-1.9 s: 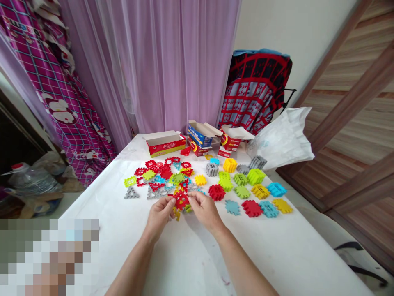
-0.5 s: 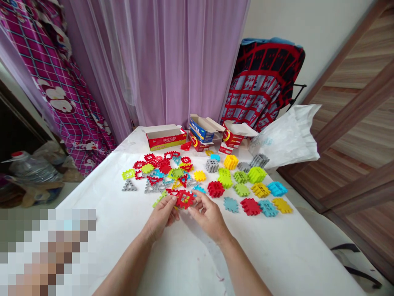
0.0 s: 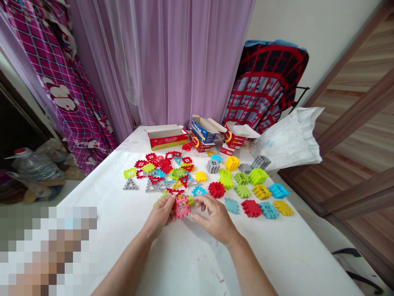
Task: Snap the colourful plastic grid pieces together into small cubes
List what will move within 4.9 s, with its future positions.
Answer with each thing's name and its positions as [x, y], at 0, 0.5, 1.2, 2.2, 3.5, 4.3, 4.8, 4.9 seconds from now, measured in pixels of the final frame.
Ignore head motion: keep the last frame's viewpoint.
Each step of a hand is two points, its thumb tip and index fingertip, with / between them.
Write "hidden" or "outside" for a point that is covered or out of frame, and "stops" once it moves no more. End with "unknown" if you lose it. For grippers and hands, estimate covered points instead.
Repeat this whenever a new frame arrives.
red square grid piece: [182, 206] [185, 204] [189, 208] [217, 185] stops
left hand: [179, 193]/[177, 205] [180, 194]/[180, 207] [189, 204]/[187, 204] [180, 194]/[182, 198] [175, 191]/[178, 195] [142, 180]/[151, 185] [145, 180]/[152, 185] [148, 180]/[152, 183]
right hand: [193, 215]/[189, 201] [186, 215]/[190, 201] [192, 218]/[187, 198] [222, 194]/[215, 181] [220, 193]/[214, 178] [167, 172]/[170, 167] [169, 166]/[169, 169] [172, 165]/[169, 167]

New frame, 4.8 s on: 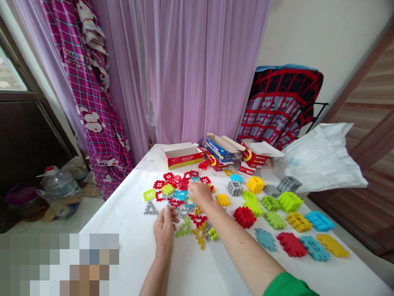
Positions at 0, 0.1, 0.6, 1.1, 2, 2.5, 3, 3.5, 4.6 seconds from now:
solid red square piece: [183, 184] [185, 185] [200, 215] [230, 242] [293, 231] [292, 239] stops
left hand: [170, 205]/[174, 209] [173, 205]/[174, 207] [196, 216]/[192, 220] [229, 244]/[220, 244] [222, 234]/[215, 234] [225, 238]/[217, 238] [225, 237]/[217, 239] [210, 225]/[205, 225] [169, 204]/[174, 209]
right hand: [189, 188]/[189, 191] [193, 186]/[190, 189] [205, 213]/[201, 208] [230, 254]/[230, 235] [295, 243]/[281, 221] [300, 254]/[287, 235] [299, 255]/[288, 237] [301, 248]/[280, 223] [187, 187]/[186, 188]

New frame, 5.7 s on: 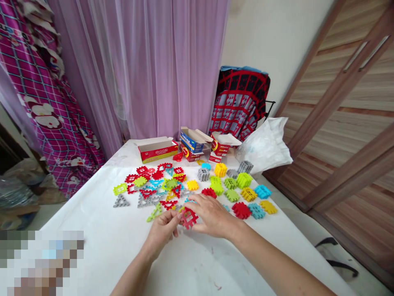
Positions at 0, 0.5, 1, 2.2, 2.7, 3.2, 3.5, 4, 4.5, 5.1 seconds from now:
red square grid piece: [188, 217] [213, 190] [209, 193] stops
solid red square piece: [158, 175] [158, 175] [158, 175] [158, 175] [158, 175] [156, 172] [161, 181] [175, 205] [227, 201] [241, 207]
left hand: [183, 212]/[181, 223] [180, 210]/[181, 220] [179, 211]/[180, 223] [169, 203]/[172, 211] [138, 194]/[146, 199] [139, 194]/[148, 199] [149, 193]/[152, 194] [173, 204]/[169, 212] [185, 214]/[186, 220] [186, 215]/[187, 219]
right hand: [189, 229]/[182, 209] [217, 200]/[211, 184] [213, 202]/[207, 188] [211, 193]/[204, 181] [162, 179]/[164, 179] [157, 175]/[160, 176] [168, 178]/[165, 186] [180, 216]/[174, 196] [229, 212]/[221, 195] [247, 217]/[240, 205]

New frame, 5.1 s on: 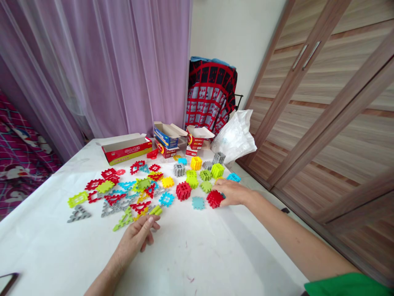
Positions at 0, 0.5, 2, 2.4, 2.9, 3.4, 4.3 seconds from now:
left hand: [155, 217]/[160, 220] [155, 217]/[159, 221] [157, 218]/[159, 222] [157, 218]/[160, 221] [138, 208]/[143, 211] [140, 209]/[144, 212] [141, 210]/[145, 213]
right hand: [219, 205]/[214, 196] [219, 205]/[215, 196] [216, 207]/[212, 197] [218, 205]/[208, 189] [216, 177]/[214, 179] [223, 191]/[222, 194] [222, 190]/[223, 194]

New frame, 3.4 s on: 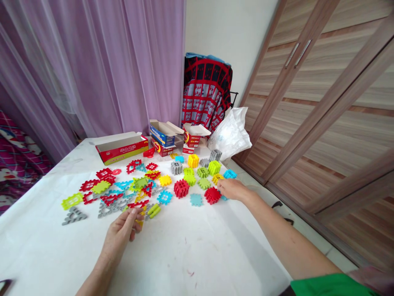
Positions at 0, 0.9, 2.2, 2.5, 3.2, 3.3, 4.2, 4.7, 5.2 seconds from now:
red square grid piece: [151, 166] [151, 166] hidden [144, 160] [138, 208] [141, 211] [178, 186] stops
left hand: [139, 208]/[142, 211] [140, 209]/[143, 212] [110, 205]/[123, 209] [111, 205]/[123, 209] [135, 208]/[139, 213] [138, 209]/[140, 216] [139, 212]/[144, 222] [138, 210]/[146, 215] [138, 210]/[146, 214]

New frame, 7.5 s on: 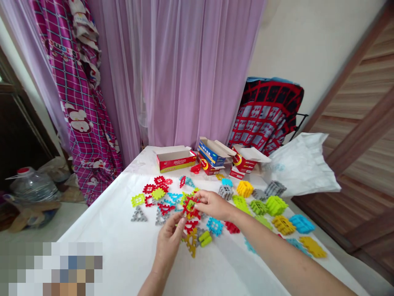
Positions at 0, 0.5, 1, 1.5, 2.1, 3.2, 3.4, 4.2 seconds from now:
red open square frame piece: [190, 206] [205, 236] [219, 260] [239, 216] [239, 216] [229, 224] stops
left hand: [187, 217]/[185, 215] [200, 229]/[196, 234] [213, 244]/[208, 251] [202, 233]/[201, 238] [202, 233]/[200, 244] [161, 210]/[167, 214] [160, 211]/[167, 215] [178, 218]/[175, 211]
right hand: [192, 206]/[190, 202] [219, 238]/[219, 241] [219, 266]/[209, 243] [242, 226]/[232, 204] [241, 227]/[231, 205] [192, 184]/[184, 175] [187, 180]/[180, 177] [190, 186]/[186, 186]

